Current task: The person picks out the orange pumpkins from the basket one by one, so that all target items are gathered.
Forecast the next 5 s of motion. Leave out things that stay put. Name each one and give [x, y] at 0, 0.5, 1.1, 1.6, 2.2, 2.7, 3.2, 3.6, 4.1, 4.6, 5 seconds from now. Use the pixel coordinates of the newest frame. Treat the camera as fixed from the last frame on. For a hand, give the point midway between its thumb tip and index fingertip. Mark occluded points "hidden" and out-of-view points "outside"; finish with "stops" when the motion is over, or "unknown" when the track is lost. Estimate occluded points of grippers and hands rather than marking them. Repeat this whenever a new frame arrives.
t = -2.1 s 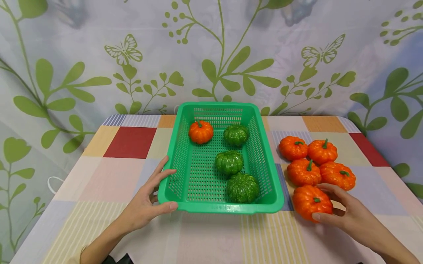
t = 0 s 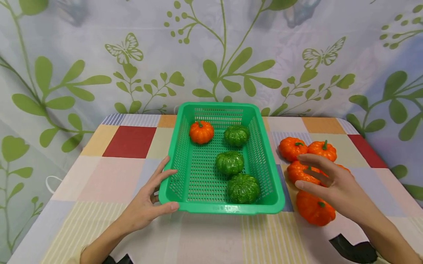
green pumpkin: [229, 164] [229, 164] [229, 164] [229, 164] [229, 164] [224, 162] [224, 160] [230, 155] stops
right hand: [301, 171] [274, 150] [229, 130] [209, 120] [202, 121] [200, 126] [203, 131] [203, 131] [202, 131] [205, 125] [205, 119]

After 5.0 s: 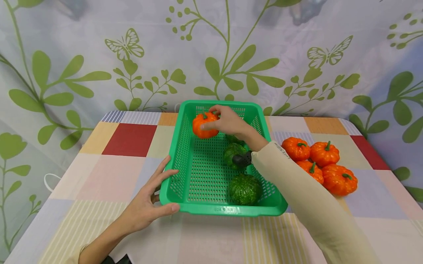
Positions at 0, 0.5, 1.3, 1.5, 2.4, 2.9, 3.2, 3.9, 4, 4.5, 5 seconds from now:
orange pumpkin: [206, 125] [206, 127] [229, 144] [240, 150] [285, 164] [313, 178] [331, 186] [361, 202] [363, 205] [360, 212] [357, 211]
right hand: [208, 119] [209, 118] [232, 135] [242, 141] [289, 156] [320, 170] [336, 179] [368, 193] [370, 196] [369, 202] [364, 204]

